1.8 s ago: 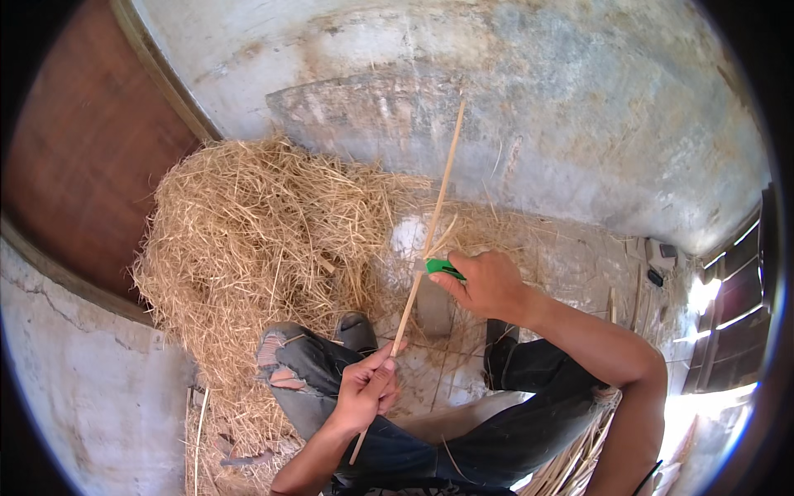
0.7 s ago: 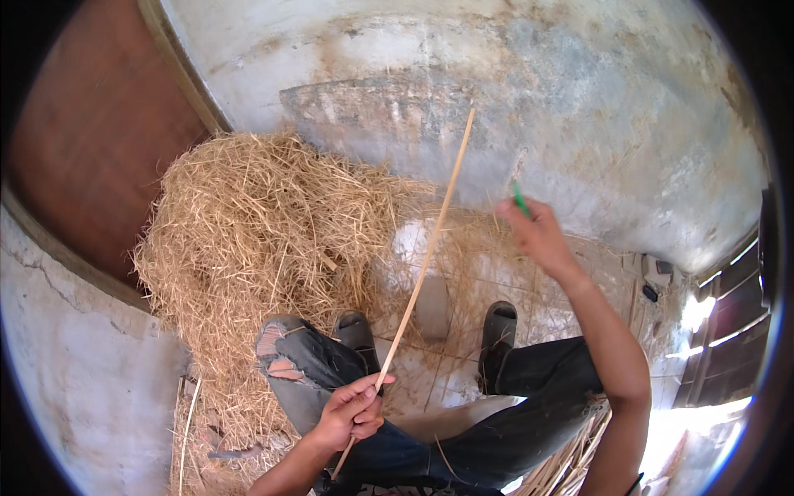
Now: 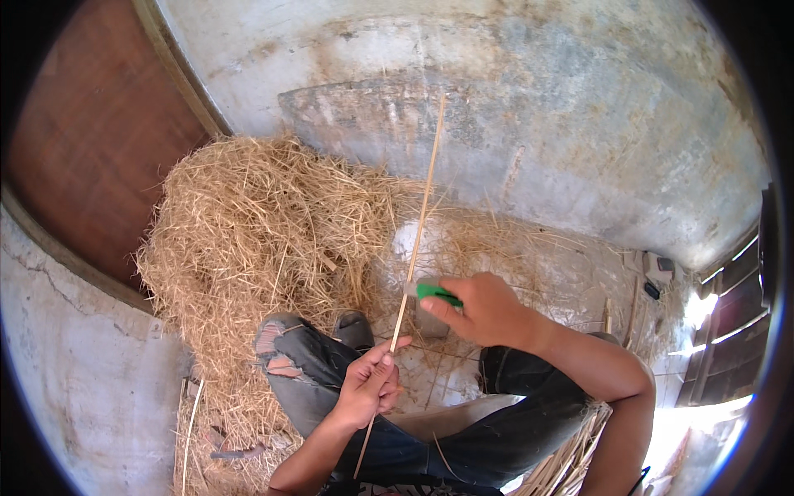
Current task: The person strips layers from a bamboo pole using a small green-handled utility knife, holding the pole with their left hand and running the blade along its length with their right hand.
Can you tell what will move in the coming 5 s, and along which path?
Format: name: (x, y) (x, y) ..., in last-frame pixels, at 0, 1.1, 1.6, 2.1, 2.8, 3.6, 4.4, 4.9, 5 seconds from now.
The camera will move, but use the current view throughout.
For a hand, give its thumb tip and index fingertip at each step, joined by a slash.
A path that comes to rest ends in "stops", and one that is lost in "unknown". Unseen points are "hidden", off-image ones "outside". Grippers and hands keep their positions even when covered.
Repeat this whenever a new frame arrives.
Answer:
thin bamboo strip: (409, 280) (371, 279) (406, 277) (396, 307) (430, 293) (417, 288) (416, 299) (420, 284) (413, 285)
green utility knife: (439, 295) (503, 213) (433, 277) (556, 171) (480, 237) (460, 244) (456, 242) (448, 254) (434, 269)
left hand: (390, 356)/(407, 340) (353, 351)/(366, 336) (377, 346)/(396, 336) (352, 399)/(364, 382) (388, 378)/(400, 357) (384, 369)/(397, 351) (380, 384)/(393, 363) (395, 362)/(408, 343) (395, 350)/(406, 331)
right hand: (427, 306)/(448, 304) (492, 212)/(497, 224) (425, 281)/(450, 285) (553, 171)/(544, 193) (448, 253)/(452, 262) (443, 252)/(464, 261) (431, 254)/(433, 266) (422, 276)/(427, 274) (413, 291)/(423, 284)

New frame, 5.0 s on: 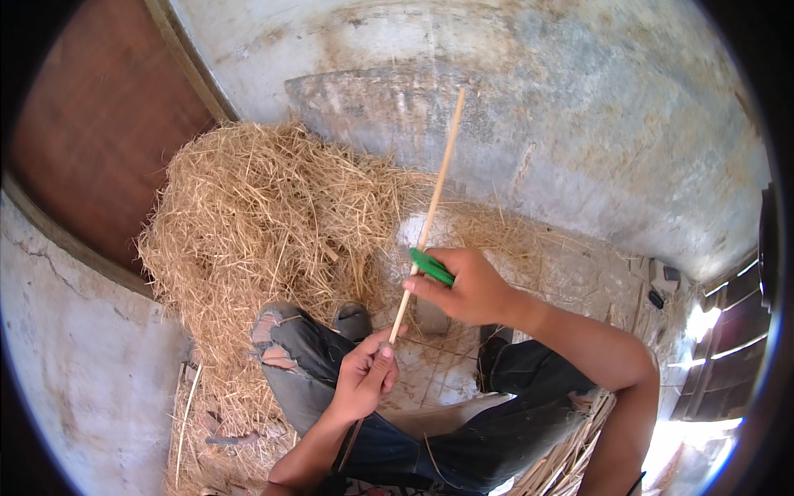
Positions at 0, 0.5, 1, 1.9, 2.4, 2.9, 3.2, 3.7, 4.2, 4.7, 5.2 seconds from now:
thin bamboo strip: (411, 283) (389, 281) (402, 321) (385, 289) (416, 346) (412, 319) (415, 316) (393, 292) (399, 345) (403, 287) (406, 332)
green utility knife: (433, 268) (417, 294) (495, 185) (418, 279) (559, 158) (503, 196) (486, 213) (413, 310) (569, 181) (435, 288) (563, 171)
left hand: (389, 350)/(402, 330) (374, 337)/(395, 322) (370, 375)/(394, 365) (359, 340)/(382, 329) (351, 399)/(373, 390) (373, 383)/(389, 366) (377, 378)/(404, 372) (363, 352)/(392, 342) (352, 397)/(380, 394) (365, 339)/(392, 332) (351, 387)/(377, 385)
right hand: (410, 290)/(421, 283) (405, 306)/(437, 299) (480, 185)/(499, 205) (408, 284)/(428, 279) (544, 157)/(551, 181) (476, 193)/(467, 204) (450, 223)/(452, 237) (400, 323)/(429, 314) (553, 172)/(562, 199) (421, 293)/(446, 294) (551, 164)/(554, 195)

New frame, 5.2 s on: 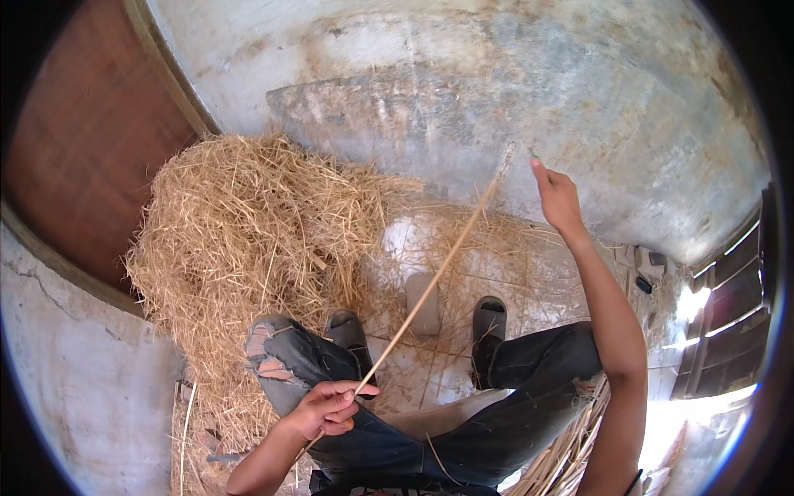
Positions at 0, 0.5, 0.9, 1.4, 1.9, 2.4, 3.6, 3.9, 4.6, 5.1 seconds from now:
thin bamboo strip: (399, 334) (409, 325) (402, 323) (385, 308) (390, 353) (375, 339) (374, 355) (371, 348) (372, 352) (371, 335)
green utility knife: (542, 167) (493, 206) (463, 240) (417, 305) (526, 162) (416, 310) (434, 247) (446, 253) (504, 189) (398, 337)
left hand: (350, 391)/(375, 388) (367, 385)/(391, 376) (378, 367)/(397, 355) (377, 347)/(389, 330) (370, 384)/(383, 370) (367, 369)/(377, 350) (359, 378)/(382, 373) (357, 373)/(380, 368) (351, 386)/(376, 386) (354, 369)/(378, 367)
right hand: (530, 162)/(535, 191) (463, 213)/(457, 231) (426, 258)/(433, 265) (403, 319)/(432, 310) (507, 165)/(522, 204) (404, 323)/(431, 313) (420, 255)/(442, 267) (430, 262)/(447, 270) (487, 188)/(498, 216) (389, 344)/(413, 332)

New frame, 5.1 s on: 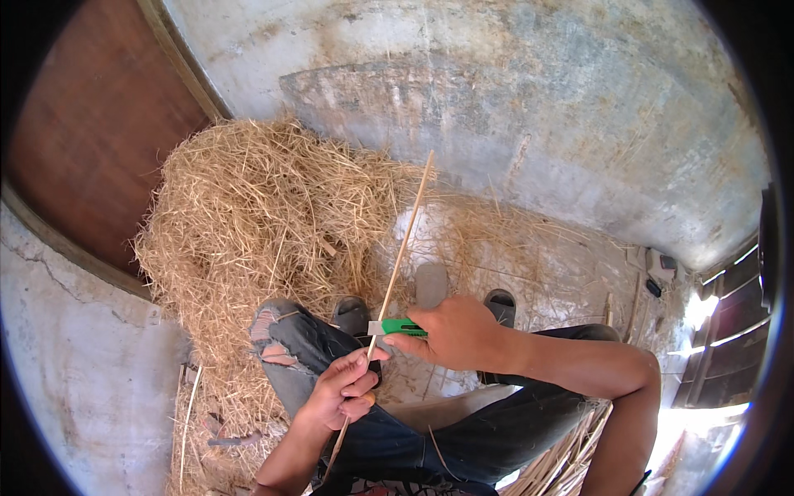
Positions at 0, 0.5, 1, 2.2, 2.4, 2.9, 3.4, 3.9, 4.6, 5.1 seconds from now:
thin bamboo strip: (378, 324) (389, 345) (398, 335) (408, 353) (383, 354) (396, 313) (435, 306) (489, 250) (471, 233) (478, 234)
green utility knife: (406, 327) (509, 193) (475, 227) (524, 175) (556, 166) (429, 304) (515, 190) (531, 200) (486, 236) (501, 223)
left hand: (360, 358)/(384, 356) (365, 383)/(387, 382) (376, 373)/(398, 368) (383, 378)/(400, 373) (371, 384)/(388, 373) (387, 339)/(405, 326) (423, 345)/(436, 321) (433, 332)/(381, 279) (464, 273)/(356, 223) (425, 295)/(351, 222)
right hand: (396, 334)/(421, 322) (486, 193)/(481, 213) (436, 248)/(442, 257) (507, 168)/(511, 198) (553, 163)/(554, 198) (423, 309)/(449, 301) (495, 199)/(485, 215) (505, 189)/(496, 207) (464, 221)/(461, 239) (476, 212)/(469, 234)

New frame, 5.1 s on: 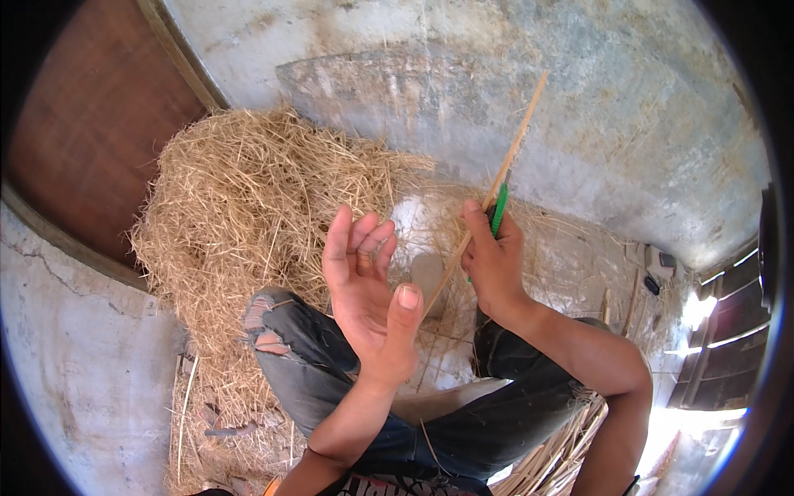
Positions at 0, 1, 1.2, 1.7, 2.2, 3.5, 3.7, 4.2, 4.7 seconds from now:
thin bamboo strip: (474, 226) (473, 237) (472, 236) (473, 239) (473, 237) (484, 249) (482, 251) (483, 258) (485, 258)
green utility knife: (498, 215) (502, 214) (500, 214) (503, 214) (503, 215) (498, 260) (495, 262) (493, 275) (494, 276)
left hand: (412, 289)/(340, 211) (390, 369)/(340, 205) (402, 341)/(408, 291) (371, 393)/(408, 388) (377, 382)/(382, 391) (452, 307)/(436, 317) (454, 308)/(440, 316) (453, 311)/(441, 317) (458, 314)/(442, 316)
right hand: (472, 203)/(465, 225) (476, 206)/(466, 218) (475, 206)/(465, 221) (475, 207)/(466, 218) (475, 207)/(466, 217) (442, 320)/(452, 283) (439, 328)/(450, 284) (434, 358)/(450, 289) (436, 357)/(450, 289)

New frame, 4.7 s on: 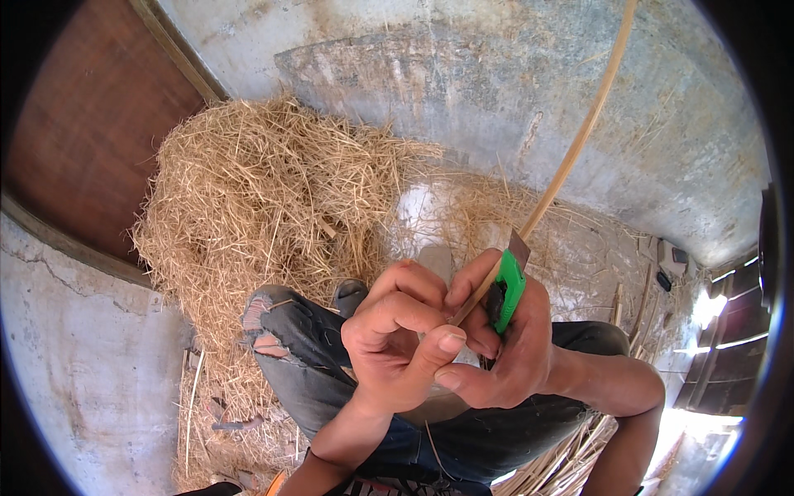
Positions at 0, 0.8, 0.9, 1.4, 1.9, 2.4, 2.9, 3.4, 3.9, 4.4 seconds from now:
thin bamboo strip: (498, 268) (497, 268) (497, 266) (495, 265) (493, 268) (480, 242) (475, 256) (475, 253) (469, 249) (432, 274)
green utility knife: (506, 289) (506, 290) (504, 285) (503, 285) (504, 282) (498, 244) (510, 249) (507, 247) (505, 235) (520, 197)
left hand: (464, 334)/(446, 334) (467, 331)/(447, 333) (470, 331)/(448, 332) (468, 335)/(450, 335) (459, 334)/(444, 329) (450, 322)/(416, 269) (498, 383)/(500, 341) (498, 382)/(497, 338) (493, 395)/(493, 353) (381, 355)/(382, 328)
right hand: (437, 379)/(456, 301) (436, 380)/(455, 301) (439, 376)/(455, 298) (450, 363)/(457, 303) (462, 341)/(455, 297) (522, 205)/(469, 243) (523, 206)/(494, 235) (513, 213)/(487, 239) (489, 218)/(472, 238) (473, 208)/(468, 218)

